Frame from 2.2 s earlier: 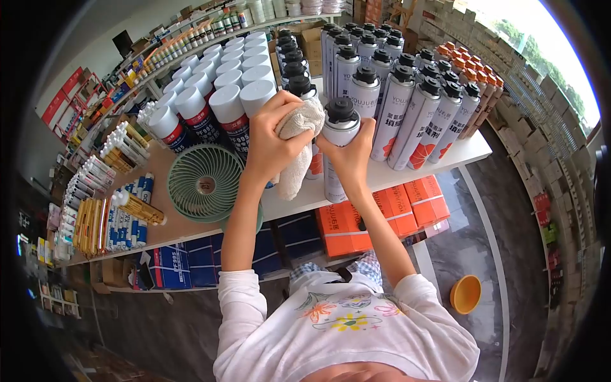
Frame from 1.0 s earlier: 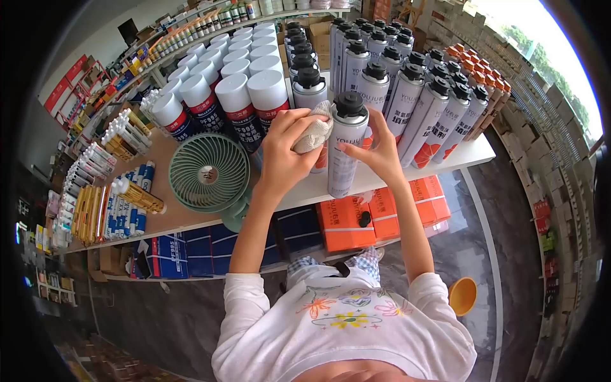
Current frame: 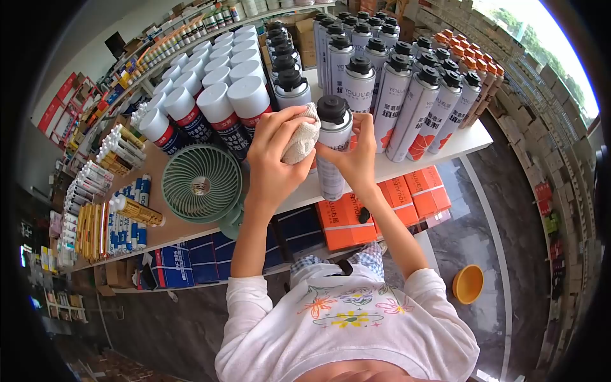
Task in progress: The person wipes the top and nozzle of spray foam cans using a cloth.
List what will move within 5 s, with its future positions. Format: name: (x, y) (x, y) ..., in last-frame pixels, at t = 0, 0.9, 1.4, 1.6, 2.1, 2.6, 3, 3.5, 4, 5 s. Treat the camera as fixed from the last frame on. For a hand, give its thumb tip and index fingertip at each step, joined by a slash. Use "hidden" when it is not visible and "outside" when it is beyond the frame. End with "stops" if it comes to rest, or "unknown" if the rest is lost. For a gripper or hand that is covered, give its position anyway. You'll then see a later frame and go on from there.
off-white cloth: (301, 138) (305, 134) (310, 138) (324, 144) (296, 134) (297, 134) (305, 135) (277, 157) (279, 157) (306, 124)
left hand: (305, 144)/(307, 121) (309, 135)/(309, 116) (315, 141)/(314, 120) (327, 152)/(334, 134) (310, 132)/(304, 116) (308, 138)/(306, 121) (309, 134)/(311, 121) (284, 151)/(280, 139) (286, 157)/(282, 143) (314, 122)/(311, 108)
right hand: (315, 145)/(346, 117) (327, 147)/(350, 108) (313, 140)/(335, 111) (319, 132)/(336, 110) (308, 135)/(337, 111) (308, 135)/(337, 111) (307, 133)/(337, 110) (312, 140)/(342, 102) (307, 142)/(327, 109) (313, 127)/(334, 94)

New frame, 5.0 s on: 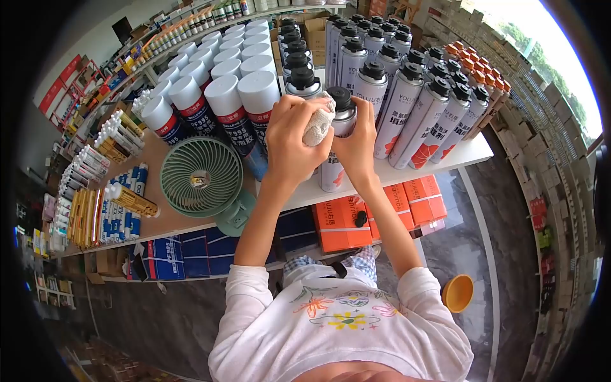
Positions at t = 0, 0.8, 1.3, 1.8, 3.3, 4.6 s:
off-white cloth: (318, 125) (307, 128) (303, 125) (310, 125) (303, 131) (310, 131)
left hand: (326, 124)/(325, 110) (315, 126)/(313, 110) (325, 136)/(341, 119) (317, 127)/(317, 107) (312, 129)/(310, 113) (319, 130)/(319, 114)
right hand: (323, 128)/(347, 97) (317, 129)/(348, 97) (339, 125)/(358, 102) (316, 127)/(348, 100) stops

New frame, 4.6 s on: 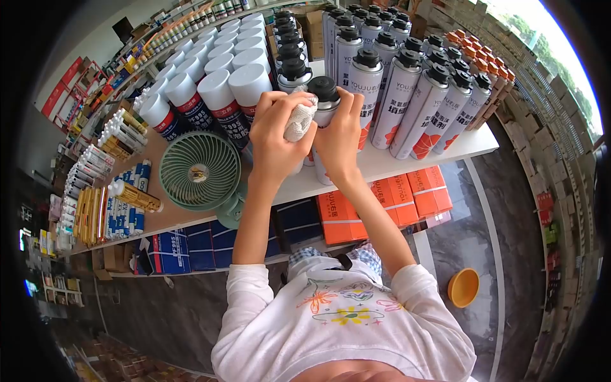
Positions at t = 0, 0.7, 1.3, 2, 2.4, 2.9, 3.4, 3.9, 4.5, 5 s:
off-white cloth: (299, 121) (270, 159) (317, 128) (316, 137) (279, 146) (297, 129) (294, 125) (276, 126) (292, 119) (297, 120)
white spray foam can with black nozzle: (324, 127) (328, 132) (328, 135) (324, 136) (323, 137) stops
left hand: (309, 120)/(307, 104) (277, 156)/(272, 141) (318, 132)/(319, 114) (321, 139)/(323, 119) (287, 145)/(282, 131) (307, 130)/(301, 113) (303, 128)/(294, 109) (284, 123)/(280, 109) (301, 123)/(299, 106) (302, 123)/(302, 110)
right hand: (307, 117)/(337, 89) (314, 131)/(339, 88) (309, 128)/(339, 108) (313, 128)/(338, 112) (304, 143)/(344, 97) (298, 133)/(328, 109) (297, 129)/(331, 111) stops

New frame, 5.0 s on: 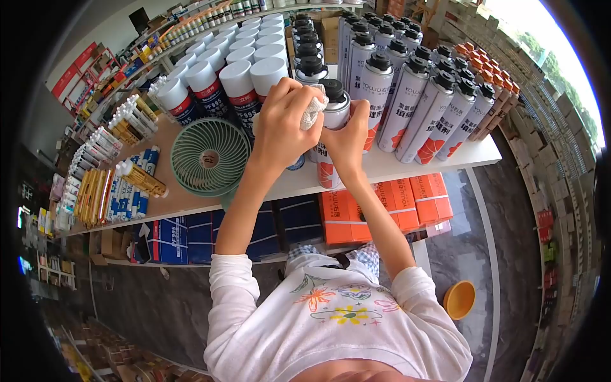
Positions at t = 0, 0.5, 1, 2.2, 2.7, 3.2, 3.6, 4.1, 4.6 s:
off-white cloth: (313, 110) (304, 111) (333, 119) (274, 162) (321, 187) (333, 193) (307, 181) (296, 186) (290, 181)
left hand: (317, 113)/(318, 100) (311, 112)/(310, 97) (335, 122)/(345, 105) (273, 153)/(269, 140) (318, 188)/(315, 170) (342, 197)/(329, 161) (304, 176)/(292, 158) (281, 180)/(272, 161) (260, 178)/(253, 161)
right hand: (313, 119)/(345, 107) (307, 119)/(344, 107) (318, 118)/(346, 106) (315, 134)/(358, 103) (346, 200)/(357, 143) (352, 165)/(353, 157) (315, 202)/(317, 175) (314, 210)/(309, 192) (313, 205)/(312, 180)

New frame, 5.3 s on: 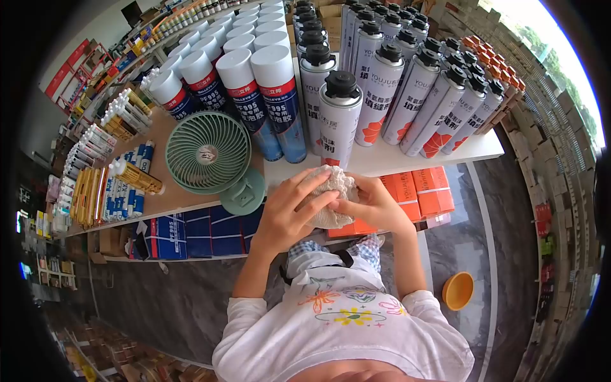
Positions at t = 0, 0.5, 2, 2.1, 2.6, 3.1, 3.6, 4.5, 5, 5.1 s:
off-white cloth: (330, 196) (319, 123) (343, 126) (343, 135) (343, 141) (343, 119) (340, 161) (352, 129) stops
white spray foam can with black nozzle: (338, 123) (339, 128) (335, 120) (341, 119) (343, 116) (342, 110) (341, 116) (346, 117) (351, 120) (353, 118)
left hand: (322, 209)/(335, 192) (324, 144)/(320, 109) (343, 136)/(350, 120) (345, 144)/(355, 131) (346, 149)/(355, 139) (350, 138)/(356, 119) (335, 173)/(346, 157) (348, 143)/(359, 122) (357, 139)/(360, 115) (355, 150)/(360, 128)
right hand: (332, 208)/(326, 184) (329, 138)/(359, 92) (333, 75)/(325, 72) (339, 74)/(330, 71) (342, 75)/(343, 70) (339, 68)/(346, 65) (347, 86)/(330, 62) (345, 90)/(348, 68) (345, 88)/(360, 66) (347, 87)/(363, 67)

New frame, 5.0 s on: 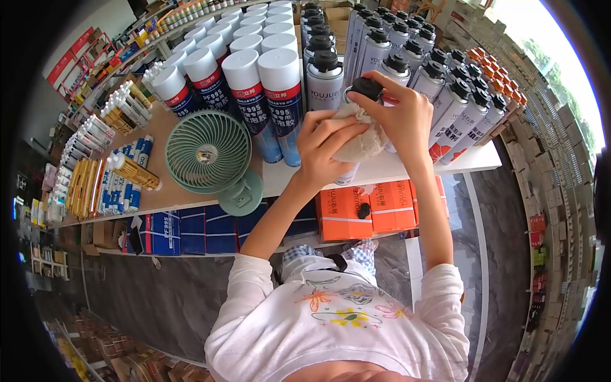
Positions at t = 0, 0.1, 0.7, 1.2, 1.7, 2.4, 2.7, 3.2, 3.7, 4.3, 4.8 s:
off-white cloth: (358, 137) (360, 139) (355, 170) (331, 177) (357, 157) (350, 180) (362, 161) (360, 149) stops
left hand: (359, 149)/(365, 125) (357, 158)/(363, 137) (353, 180)/(356, 166) (334, 183)/(334, 171) (347, 168)/(357, 154) (346, 188)/(353, 177) (360, 169)/(366, 154) (354, 159)/(364, 143) (353, 163)/(362, 145) (351, 152)/(364, 134) (355, 154)/(364, 139)
right hand: (351, 97)/(367, 76) (354, 96)/(371, 76) (355, 96)/(373, 81) (367, 111)/(368, 83) (361, 114)/(370, 91) (342, 114)/(374, 94) (364, 116)/(350, 84) (357, 111)/(351, 84) (348, 104)/(357, 76) (343, 102)/(363, 84) (338, 97)/(360, 73)

